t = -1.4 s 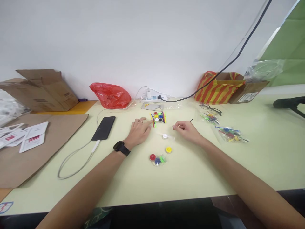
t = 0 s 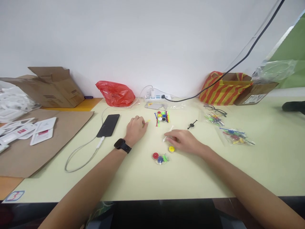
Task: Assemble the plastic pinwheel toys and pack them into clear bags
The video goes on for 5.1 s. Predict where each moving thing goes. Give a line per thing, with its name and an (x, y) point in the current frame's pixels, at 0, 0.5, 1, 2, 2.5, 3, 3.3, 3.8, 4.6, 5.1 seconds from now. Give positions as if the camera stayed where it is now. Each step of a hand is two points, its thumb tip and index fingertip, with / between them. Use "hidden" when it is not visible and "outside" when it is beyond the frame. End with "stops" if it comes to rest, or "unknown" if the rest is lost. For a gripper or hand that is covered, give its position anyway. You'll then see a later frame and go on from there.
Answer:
white pinwheel spinner: (166, 136) (179, 132) (193, 127) stops
yellow pinwheel disc: (172, 149) (172, 149) (168, 141) stops
yellow arrow stick: (147, 122) (147, 122) (156, 129) (163, 139) (164, 141) (168, 141) stops
green arrow stick: hidden hidden hidden hidden hidden hidden (157, 121) (156, 122) (149, 127) (151, 128)
left hand: (146, 123)/(144, 125) (145, 124)/(144, 126) (161, 129)/(161, 128) (169, 142)/(171, 143) (170, 144)/(168, 143) (160, 126)/(160, 129) (155, 125)/(157, 122) (156, 128)/(157, 123) (150, 125)/(154, 126) (153, 128)/(157, 128)
right hand: (169, 139)/(165, 138) (185, 125)/(189, 130) (167, 147)/(167, 142) (170, 142)/(170, 138) (170, 141)/(170, 138) (174, 123)/(176, 132) (173, 127)/(176, 134) (171, 130)/(177, 137) (171, 133)/(170, 135) (168, 142)/(164, 144)

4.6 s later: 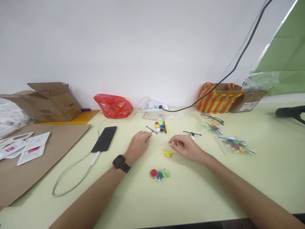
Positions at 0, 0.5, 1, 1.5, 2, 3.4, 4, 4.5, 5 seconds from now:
yellow pinwheel disc: (168, 154) (170, 153) (179, 145) (188, 137) stops
yellow arrow stick: (167, 153) (170, 152) (179, 145) (188, 138) stops
green pinwheel disc: (164, 174) (164, 174) (164, 174) (167, 162) (167, 147) stops
green arrow stick: (149, 139) (150, 140) (149, 139) (148, 139) (154, 139) (165, 149) (168, 148) stops
left hand: (149, 137)/(153, 138) (153, 139)/(156, 139) (150, 138)/(151, 141) (150, 138)/(150, 141) (158, 141)/(159, 139) (167, 153)/(171, 150) (149, 135)/(150, 133) stops
right hand: (171, 145)/(170, 146) (169, 154)/(165, 157) (186, 140)/(180, 139) (172, 168)/(168, 164) (169, 151)/(165, 147) (171, 145)/(172, 146) (182, 126)/(182, 136) (180, 128)/(182, 137) (175, 139)/(178, 146)

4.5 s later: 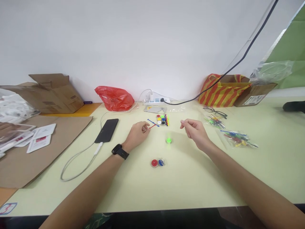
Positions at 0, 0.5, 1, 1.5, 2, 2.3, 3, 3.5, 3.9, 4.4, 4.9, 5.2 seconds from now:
red pinwheel disc: (154, 163) (154, 163) (154, 163) (154, 163) (156, 164) (167, 137) stops
red arrow stick: (151, 127) (151, 126) (151, 128) (151, 128) (151, 128) (154, 128) (162, 137) (167, 137) stops
blue arrow stick: (153, 123) (153, 123) (153, 123) (153, 123) (153, 123) (153, 123) (153, 123) (153, 123) (153, 123) (153, 123) (153, 122) (152, 129)
left hand: (150, 129)/(151, 128) (150, 127)/(151, 128) (151, 129)/(153, 130) (152, 129)/(153, 130) (152, 129)/(154, 130) (154, 129)/(156, 130) (166, 138)/(168, 139) (167, 141)/(172, 138) (168, 142)/(171, 140) (158, 129)/(160, 125) (155, 132)/(158, 123) (150, 128)/(154, 127)
right hand: (180, 120)/(182, 130) (175, 131)/(179, 138) (161, 155)/(153, 146) (181, 136)/(171, 130) (156, 166)/(151, 167) (168, 142)/(162, 138) (169, 135)/(169, 136) (172, 137)/(171, 137) (174, 138)/(171, 140) (174, 128)/(173, 130) (173, 130)/(177, 138) (169, 143)/(169, 147)

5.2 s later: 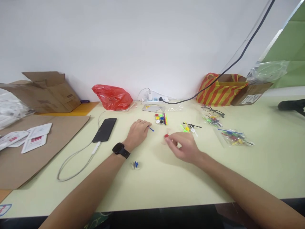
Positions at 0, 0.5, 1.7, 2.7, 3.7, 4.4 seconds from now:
blue pinwheel disc: (136, 165) (135, 157) (148, 164) (155, 158) (155, 158) (166, 141)
blue arrow stick: (151, 128) (151, 127) (150, 125) (151, 126) (165, 132) (163, 140)
left hand: (148, 127)/(153, 126) (149, 127)/(150, 125) (150, 127)/(148, 129) (150, 129)/(149, 129) (162, 134)/(164, 134) (167, 144)/(169, 143)
right hand: (168, 142)/(167, 146) (142, 173)/(133, 164) (145, 168)/(144, 166) (178, 135)/(170, 133) (166, 127)/(171, 127) (169, 144)/(165, 141)

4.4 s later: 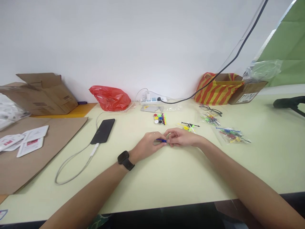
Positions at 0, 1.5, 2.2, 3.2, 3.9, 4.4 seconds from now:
clear plastic bag: (174, 108) (174, 108) (174, 108) (176, 108) (162, 111) (152, 94)
left hand: (166, 143)/(167, 143) (157, 134)/(161, 130) (147, 127)/(145, 131) (144, 119)/(142, 120) (159, 107)/(158, 109) (140, 83)/(142, 86)
right hand: (167, 144)/(164, 141) (168, 125)/(169, 129) (187, 115)/(186, 116) (180, 111)/(178, 109) (167, 111)/(163, 101) (164, 103)/(165, 103)

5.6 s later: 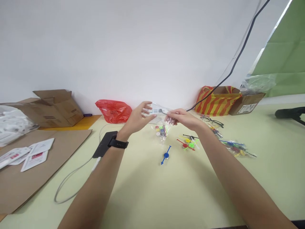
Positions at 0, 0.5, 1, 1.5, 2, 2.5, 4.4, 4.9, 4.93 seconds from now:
clear plastic bag: (162, 121) (163, 139) (172, 123) (166, 117) (168, 121) (155, 106) (165, 110) (166, 116) (167, 116)
left hand: (157, 117)/(155, 106) (170, 127)/(171, 117) (161, 114)/(162, 117) (161, 117)/(159, 115) (162, 127)/(167, 127) (154, 111)/(163, 108) (151, 128)/(164, 101) unknown
right hand: (166, 114)/(166, 121) (166, 119)/(168, 131) (167, 117)/(155, 119) (173, 127)/(151, 119) (169, 136)/(159, 130) (177, 118)/(158, 105) (177, 107)/(176, 110) stops

